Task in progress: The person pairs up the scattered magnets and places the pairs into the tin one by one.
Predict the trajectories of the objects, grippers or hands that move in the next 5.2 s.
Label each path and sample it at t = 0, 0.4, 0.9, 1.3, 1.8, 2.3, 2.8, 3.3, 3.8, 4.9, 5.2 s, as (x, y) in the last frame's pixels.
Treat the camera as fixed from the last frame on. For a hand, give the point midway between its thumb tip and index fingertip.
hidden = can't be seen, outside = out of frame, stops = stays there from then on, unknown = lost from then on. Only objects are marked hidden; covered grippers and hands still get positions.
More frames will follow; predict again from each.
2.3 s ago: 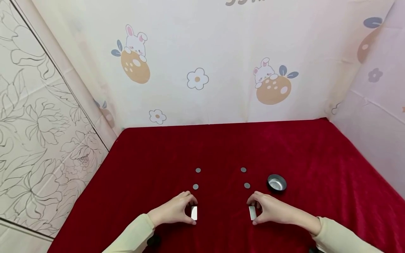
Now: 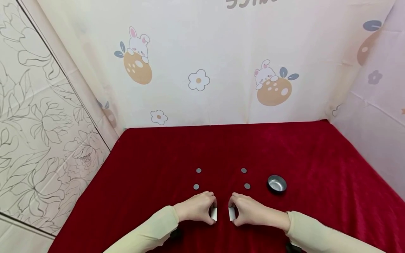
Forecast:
silver rectangular bar magnet: (215, 214) (215, 214) (218, 215) (218, 215) (221, 213) (224, 214) (225, 210) (231, 203) (240, 196) (257, 182) (262, 180)
silver rectangular bar magnet: (232, 214) (228, 214) (224, 215) (224, 216) (226, 218) (228, 219) (230, 215) (235, 208) (244, 200) (262, 184) (267, 182)
left hand: (221, 217) (222, 217) (224, 217) (225, 218) (227, 219) (229, 216) (232, 212) (238, 204) (246, 196) (265, 181) (270, 180)
right hand: (239, 217) (236, 217) (232, 218) (233, 218) (233, 219) (248, 206) (273, 186) (283, 182) stops

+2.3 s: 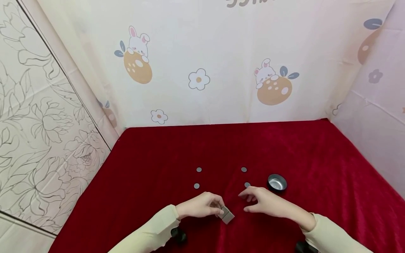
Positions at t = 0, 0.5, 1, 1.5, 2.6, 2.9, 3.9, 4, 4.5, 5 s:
silver rectangular bar magnet: (224, 213) (226, 209) (231, 202) (240, 195) (257, 181) (263, 179) (272, 180) stops
silver rectangular bar magnet: (228, 218) (230, 214) (235, 207) (244, 199) (262, 184) (268, 181) (277, 182) stops
left hand: (229, 215) (232, 211) (238, 203) (246, 195) (265, 180) (270, 179) (279, 179) stops
right hand: (248, 205) (273, 185) (283, 181) stops

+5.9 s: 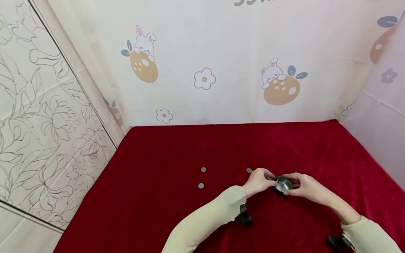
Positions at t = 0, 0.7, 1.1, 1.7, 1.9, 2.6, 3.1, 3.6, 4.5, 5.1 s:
gray round disc magnet: (201, 186) (201, 186) hidden hidden hidden (201, 186) (202, 185) (204, 185) (217, 186) (220, 186)
gray round disc magnet: hidden (252, 186) (252, 186) (252, 186) (252, 186) (252, 186) (252, 186) (250, 186) (240, 187) (231, 186)
left hand: (284, 183) (264, 178) (248, 176) (229, 178) (224, 181) (211, 188) (210, 188) (212, 189) (224, 189) (228, 189)
right hand: (290, 186) (278, 180) (270, 181) (262, 183) (260, 184) (257, 187) (257, 188) (256, 187) (247, 189) (238, 188)

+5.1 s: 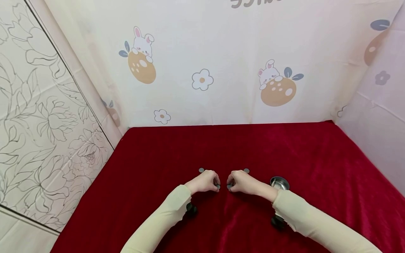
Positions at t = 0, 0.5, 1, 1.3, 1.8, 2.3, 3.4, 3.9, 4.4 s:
gray round disc magnet: (218, 186) (220, 186) (222, 186) (222, 186) (223, 187) (223, 186) (228, 186) (239, 184) (250, 183)
gray round disc magnet: (229, 186) (226, 186) (226, 186) (226, 186) (227, 187) (227, 187) (231, 188) (242, 185) (253, 184)
left hand: (226, 190) (228, 190) (229, 190) (230, 189) (231, 189) (234, 190) (239, 191) (249, 188) (261, 187)
right hand: (235, 188) (232, 189) (232, 189) (232, 189) (239, 185) (257, 182) (287, 184) stops

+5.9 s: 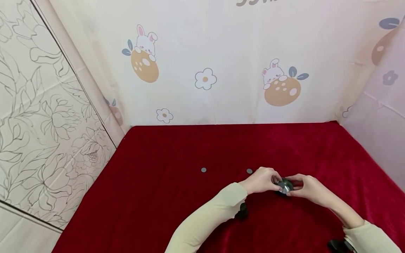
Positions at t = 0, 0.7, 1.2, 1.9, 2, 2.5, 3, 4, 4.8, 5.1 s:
gray round disc magnet: (204, 170) (204, 170) (204, 170) (204, 170) (204, 170) hidden hidden (204, 170) (211, 172) (216, 173)
gray round disc magnet: (249, 171) (249, 171) (249, 171) (249, 171) (249, 171) (249, 171) (249, 171) (250, 171) (244, 172) (240, 172)
left hand: (290, 187) (289, 185) (275, 180) (248, 173) (245, 172) (234, 170) (222, 168) (211, 172) (218, 173) (224, 174)
right hand: (292, 187) (292, 188) (289, 183) (273, 173) (271, 172) (262, 171) (258, 169) (256, 172) (251, 174) (247, 174)

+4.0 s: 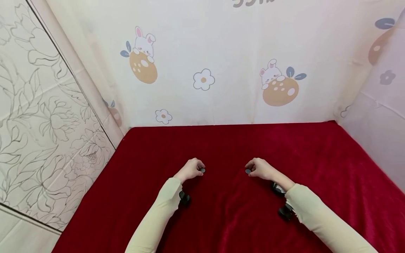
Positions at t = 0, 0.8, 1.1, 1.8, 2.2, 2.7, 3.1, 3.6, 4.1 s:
gray round disc magnet: (202, 170) (210, 172) (215, 173) (224, 174) (225, 174) stops
gray round disc magnet: (248, 171) (243, 172) (238, 172) (230, 174) stops
left hand: (210, 172) (217, 174) (223, 174) (231, 177) (233, 177) (233, 177) (236, 176) stops
right hand: (254, 172) (250, 174) (245, 174) (237, 176) (237, 176) (242, 173) (252, 173) (268, 177) (283, 180)

